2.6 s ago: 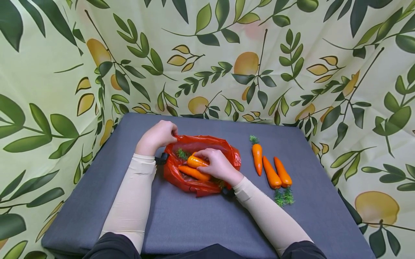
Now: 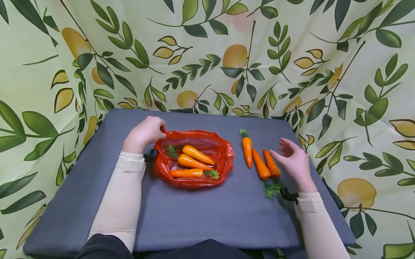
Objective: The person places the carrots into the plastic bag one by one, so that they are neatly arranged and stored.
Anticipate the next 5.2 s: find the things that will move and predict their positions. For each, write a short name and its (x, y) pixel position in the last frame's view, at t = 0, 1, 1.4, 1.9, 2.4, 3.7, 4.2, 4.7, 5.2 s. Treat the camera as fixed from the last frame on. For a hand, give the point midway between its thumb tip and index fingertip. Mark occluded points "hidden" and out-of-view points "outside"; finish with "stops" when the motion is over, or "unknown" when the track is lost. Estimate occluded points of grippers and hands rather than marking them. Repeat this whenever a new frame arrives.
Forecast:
orange carrot with green top: (272, 164) (269, 164) (270, 163) (271, 161) (277, 153) (253, 129) (228, 128) (209, 134) (194, 143)
right hand: (279, 145) (273, 160) (273, 163) (275, 163) (280, 155) (255, 133) (231, 132) (213, 138) (198, 147)

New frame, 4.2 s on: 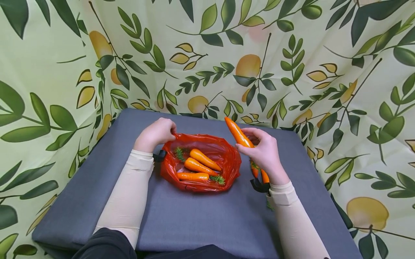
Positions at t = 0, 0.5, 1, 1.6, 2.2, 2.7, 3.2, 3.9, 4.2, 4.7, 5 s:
orange carrot with green top: (239, 135) (220, 138) (204, 147) (192, 161) (192, 165) (192, 167) (193, 169) stops
right hand: (241, 138) (223, 143) (208, 151) (196, 164) (195, 168) (195, 169) (194, 170) (200, 159) (215, 149) (243, 145) (257, 150)

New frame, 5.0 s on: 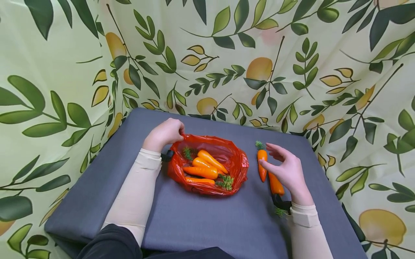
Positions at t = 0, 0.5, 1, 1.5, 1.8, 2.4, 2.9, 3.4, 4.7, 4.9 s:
orange carrot with green top: (276, 183) (276, 183) (276, 183) (274, 180) (274, 180) (277, 176) (279, 165) (267, 148) (215, 151) (211, 153)
right hand: (266, 153) (278, 164) (274, 174) (274, 178) (275, 178) (277, 174) (279, 163) (266, 148) (214, 153) (210, 155)

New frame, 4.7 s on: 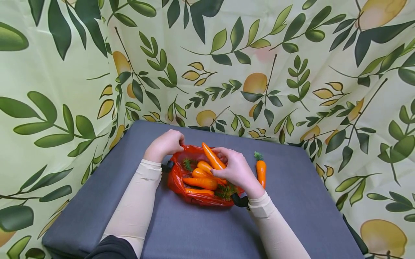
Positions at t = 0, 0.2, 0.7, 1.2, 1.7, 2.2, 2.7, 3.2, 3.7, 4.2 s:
orange carrot with green top: (213, 159) (210, 161) (204, 166) (199, 170) (197, 174) (197, 175) (196, 178) stops
right hand: (213, 161) (209, 164) (203, 169) (199, 175) (198, 179) (199, 182) (200, 173) (219, 157) (244, 151) (253, 154)

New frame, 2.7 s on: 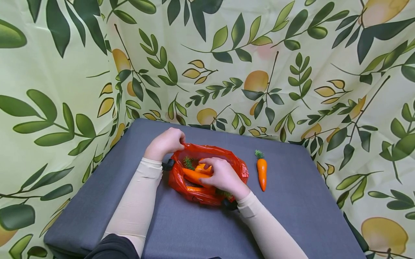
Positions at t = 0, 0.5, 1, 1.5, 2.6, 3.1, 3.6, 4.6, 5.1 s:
orange carrot with green top: (262, 173) (262, 173) (262, 173) (262, 173) (262, 173) (261, 171) (261, 171) (252, 150) (235, 147)
right hand: (201, 172) (220, 155) (245, 149) (254, 152) (261, 163) (259, 167) (260, 166) (248, 142) (232, 143)

